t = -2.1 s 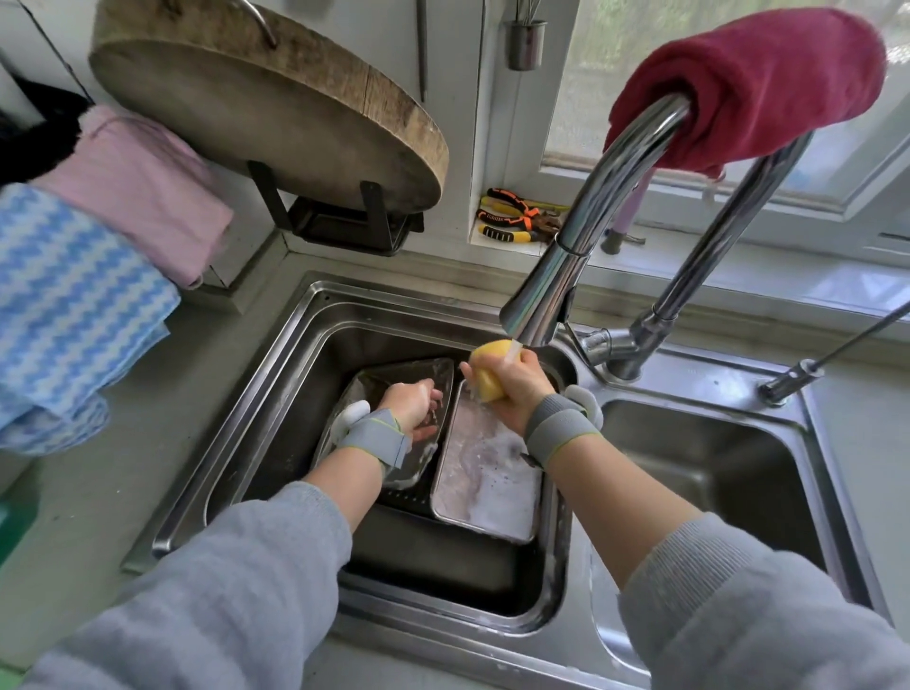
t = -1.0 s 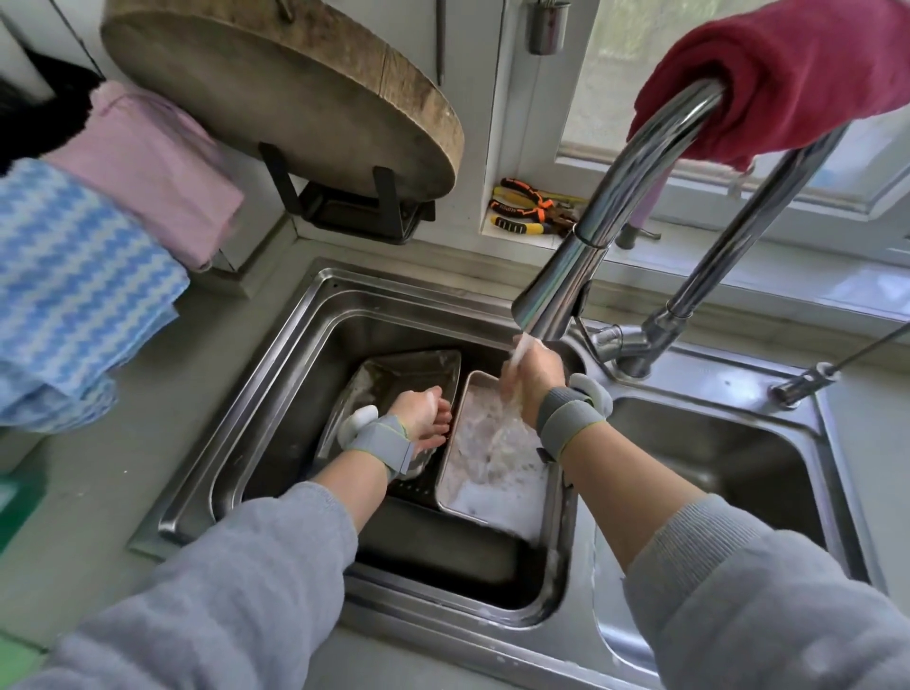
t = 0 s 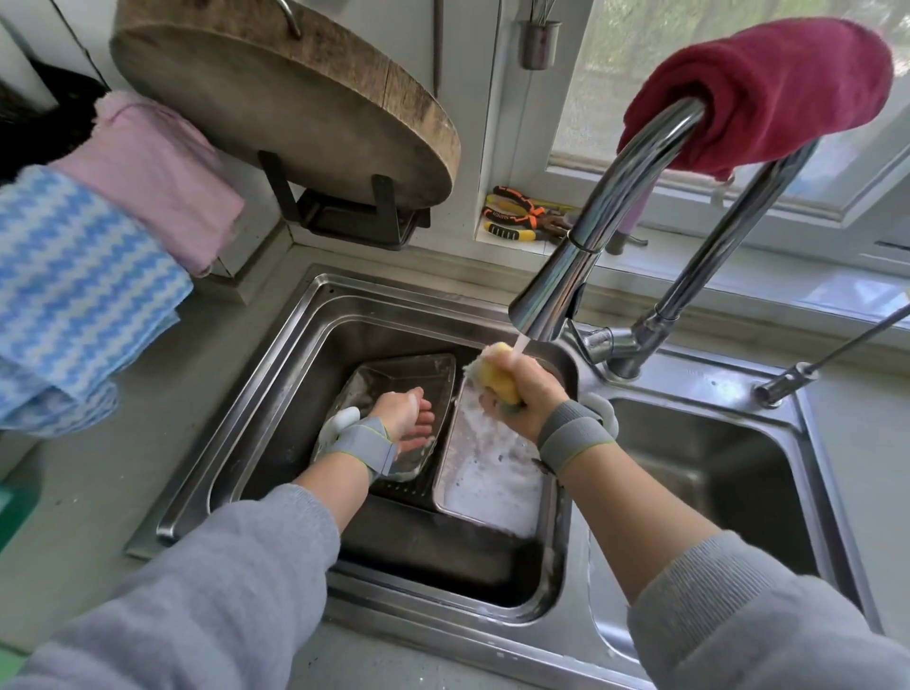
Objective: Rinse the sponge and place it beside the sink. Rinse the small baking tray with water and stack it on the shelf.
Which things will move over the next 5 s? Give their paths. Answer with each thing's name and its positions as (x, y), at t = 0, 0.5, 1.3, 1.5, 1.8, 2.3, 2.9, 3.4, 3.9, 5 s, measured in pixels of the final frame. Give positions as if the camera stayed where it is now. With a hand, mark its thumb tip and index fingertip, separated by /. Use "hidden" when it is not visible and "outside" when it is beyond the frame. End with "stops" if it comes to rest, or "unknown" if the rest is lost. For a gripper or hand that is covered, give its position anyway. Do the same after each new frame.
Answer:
yellow sponge: (498, 376) (499, 375) (548, 401) (560, 408) (579, 418) (646, 488) (683, 381) stops
small rose-gold baking tray: (492, 455) (492, 455) (492, 455) (492, 455) (492, 455) (492, 455) (492, 455) (492, 455) (492, 455) (491, 422)
left hand: (420, 391)/(435, 408) (419, 391)/(433, 405) (412, 387)/(427, 404) (415, 380)/(432, 398) (464, 390)/(475, 405) (562, 433)/(575, 445) (564, 421)/(577, 431) (551, 428)/(564, 437) (467, 416)/(473, 422) (460, 437)/(463, 429)
right hand: (481, 359)/(484, 358) (471, 344)/(477, 350) (501, 338)/(510, 346) (524, 333)/(526, 338) (547, 410)/(560, 417) (661, 462)/(651, 459) (688, 391)/(694, 390) (704, 385)/(680, 403) (489, 399)/(487, 407) (475, 482)/(472, 487)

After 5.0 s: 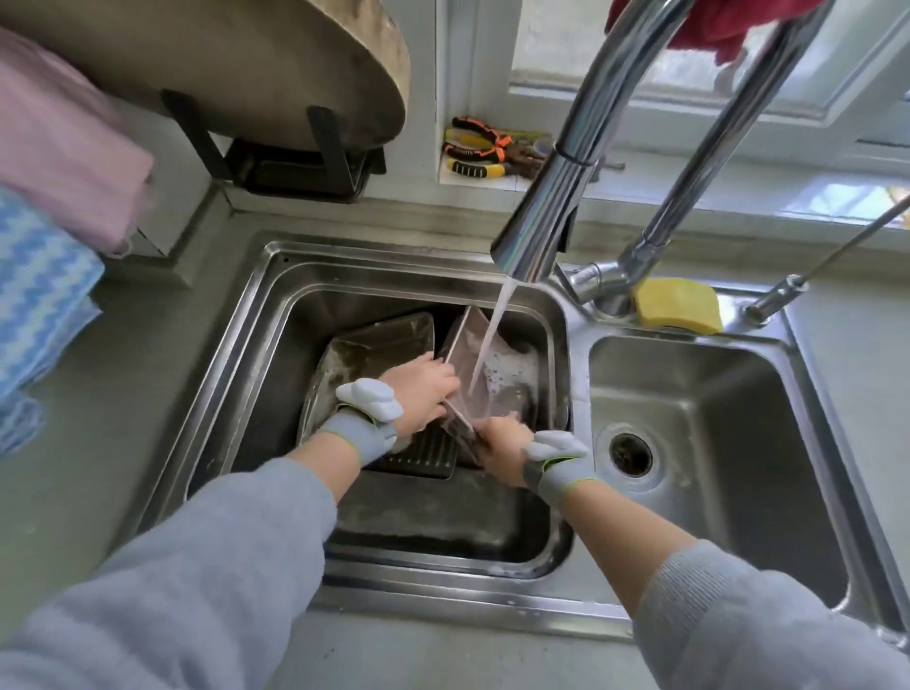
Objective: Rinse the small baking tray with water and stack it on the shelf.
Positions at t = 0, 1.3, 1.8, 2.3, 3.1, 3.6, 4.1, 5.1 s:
small rose-gold baking tray: (481, 381) (521, 382) (508, 358) (475, 324) (469, 381) (482, 393) (478, 393) (496, 412)
left hand: (451, 401)/(453, 392) (486, 305)/(506, 302) (504, 291)/(505, 289) (488, 291)/(508, 293) (456, 319)/(461, 342) (464, 322)/(481, 353) (458, 314)/(470, 347) (482, 338)/(488, 363)
right hand: (472, 445)/(469, 450) (519, 305)/(495, 299) (509, 294)/(501, 311) (494, 292)/(471, 300) (475, 324)/(467, 340) (479, 305)/(476, 299) (459, 326)/(464, 297) (502, 341)/(499, 326)

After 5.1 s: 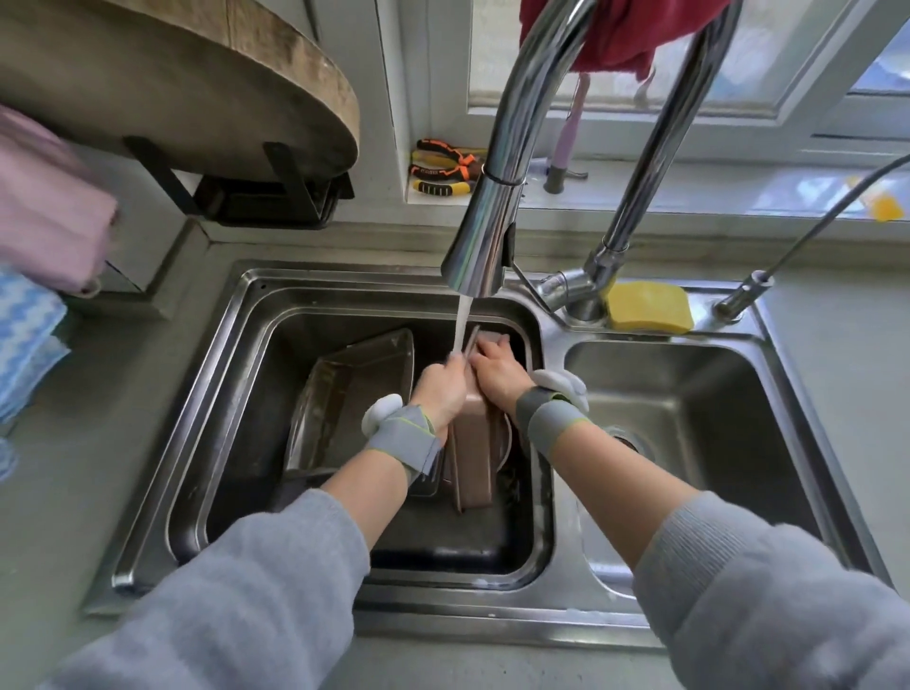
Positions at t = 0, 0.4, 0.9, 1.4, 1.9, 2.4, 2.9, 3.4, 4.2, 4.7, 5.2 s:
small rose-gold baking tray: (473, 423) (461, 413) (471, 417) (456, 440) (443, 412) (446, 385) (426, 409) (448, 411) (451, 377) (454, 368) (440, 334)
left hand: (454, 351)/(464, 375) (448, 357)/(465, 383) (458, 379)/(469, 406) (448, 335)/(470, 359) (444, 335)/(457, 364) (427, 334)/(445, 363) (408, 340)/(385, 382) (432, 315)/(406, 316) (449, 339)/(434, 334) (458, 399)/(444, 370) (403, 359)/(400, 343)
right hand: (474, 352)/(473, 337) (447, 357)/(459, 326) (466, 381)/(495, 358) (448, 338)/(450, 352) (442, 346)/(451, 333) (420, 300)/(443, 305) (432, 320)/(435, 343) (438, 314)/(430, 336) (458, 308)/(456, 309) (460, 305)/(459, 298) (406, 367)/(392, 359)

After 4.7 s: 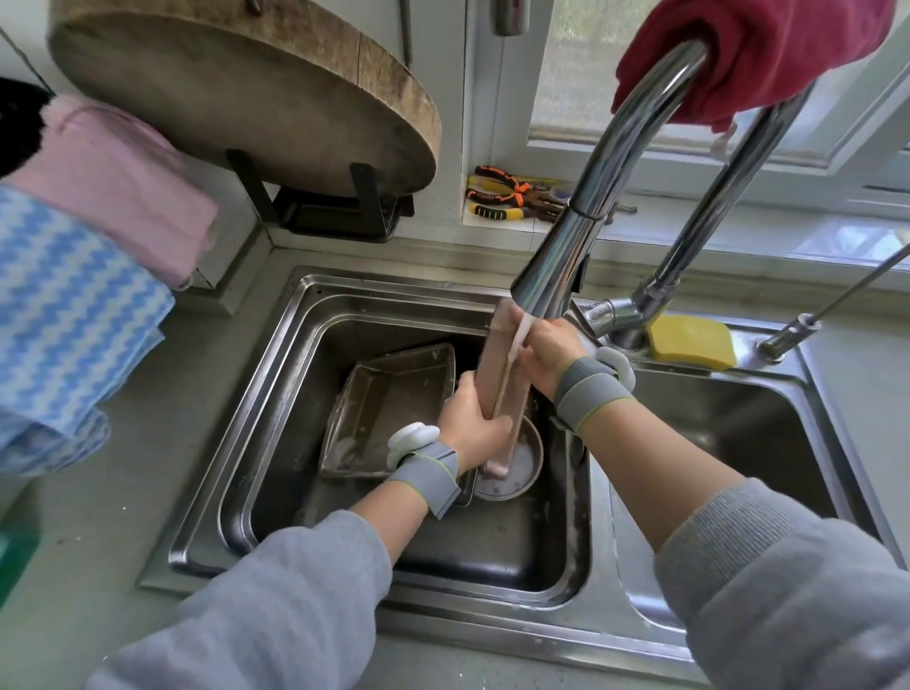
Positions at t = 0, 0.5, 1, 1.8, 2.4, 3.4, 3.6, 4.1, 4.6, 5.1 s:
small rose-gold baking tray: (502, 384) (492, 350) (485, 390) (497, 432) (496, 429) (467, 471) (481, 434) (470, 393) (503, 404) (507, 393)
left hand: (505, 414)/(492, 384) (454, 371)/(450, 356) (447, 375)/(443, 396) (441, 414)/(443, 419) (440, 406)/(445, 401) (436, 431)/(442, 417) (433, 418)/(439, 408) (428, 397)/(432, 373) (505, 366)/(485, 347) (497, 361)/(491, 358)
right hand: (511, 323)/(510, 317) (460, 378)/(444, 370) (473, 454)/(465, 460) (467, 402)/(478, 373) (451, 420)/(434, 388) (478, 441)/(471, 402) (463, 473)/(435, 449) (463, 491)/(450, 437) (498, 357)/(487, 374) (508, 352)/(497, 366)

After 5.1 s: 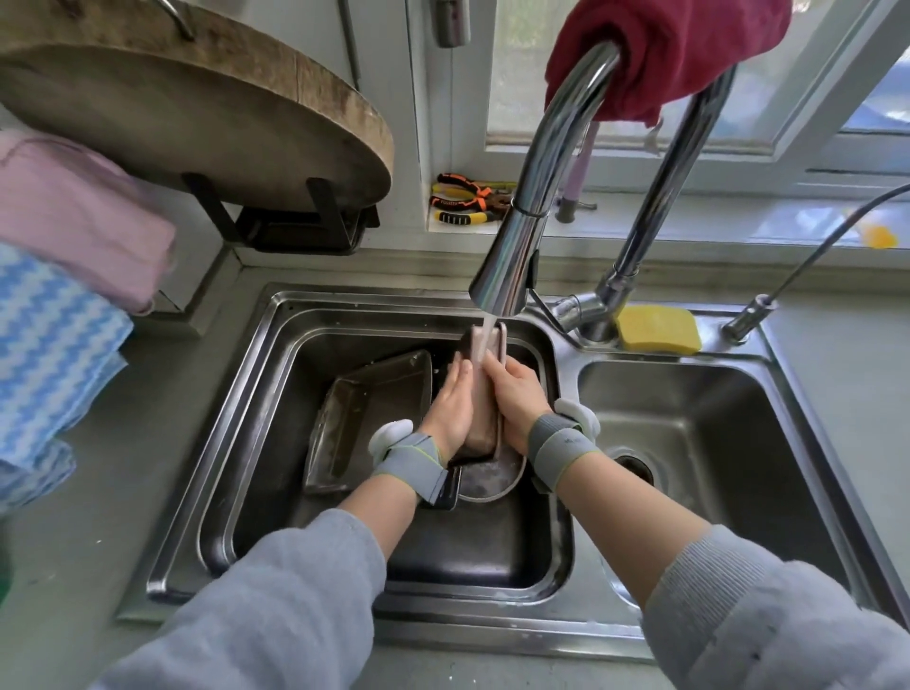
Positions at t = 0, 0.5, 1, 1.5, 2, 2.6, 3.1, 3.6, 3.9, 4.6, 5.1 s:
small rose-gold baking tray: (481, 393) (522, 430) (503, 520) (409, 577) (397, 492) (632, 588) outside outside outside outside outside
left hand: (468, 362)/(464, 360) (434, 419)/(435, 444) (423, 497)/(422, 523) (334, 523)/(330, 535) (322, 472)/(319, 485) (544, 485)/(525, 499) outside outside outside outside outside
right hand: (478, 352)/(468, 367) (591, 373)/(564, 387) (566, 435)/(572, 448) (467, 506)/(474, 522) (464, 457)/(481, 456) (698, 531)/(702, 552) outside outside outside outside outside

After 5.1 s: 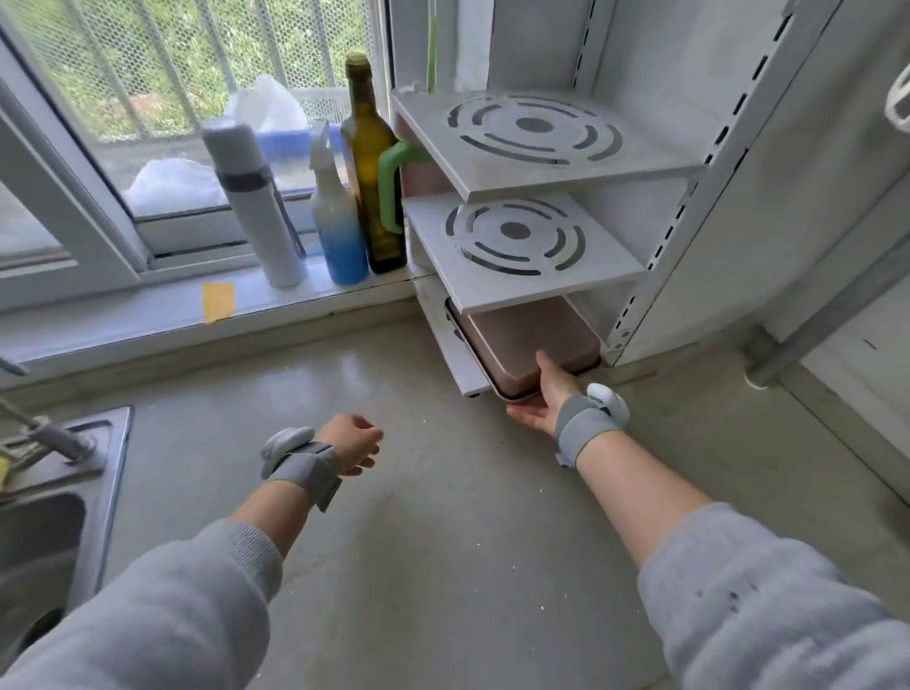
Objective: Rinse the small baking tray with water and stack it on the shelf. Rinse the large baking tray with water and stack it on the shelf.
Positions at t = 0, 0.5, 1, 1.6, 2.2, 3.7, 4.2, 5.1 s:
left hand: (379, 430)/(379, 438) (244, 492)/(250, 497) outside outside outside outside outside outside
right hand: (537, 351)/(530, 375) (401, 449)/(400, 458) outside outside outside outside outside outside

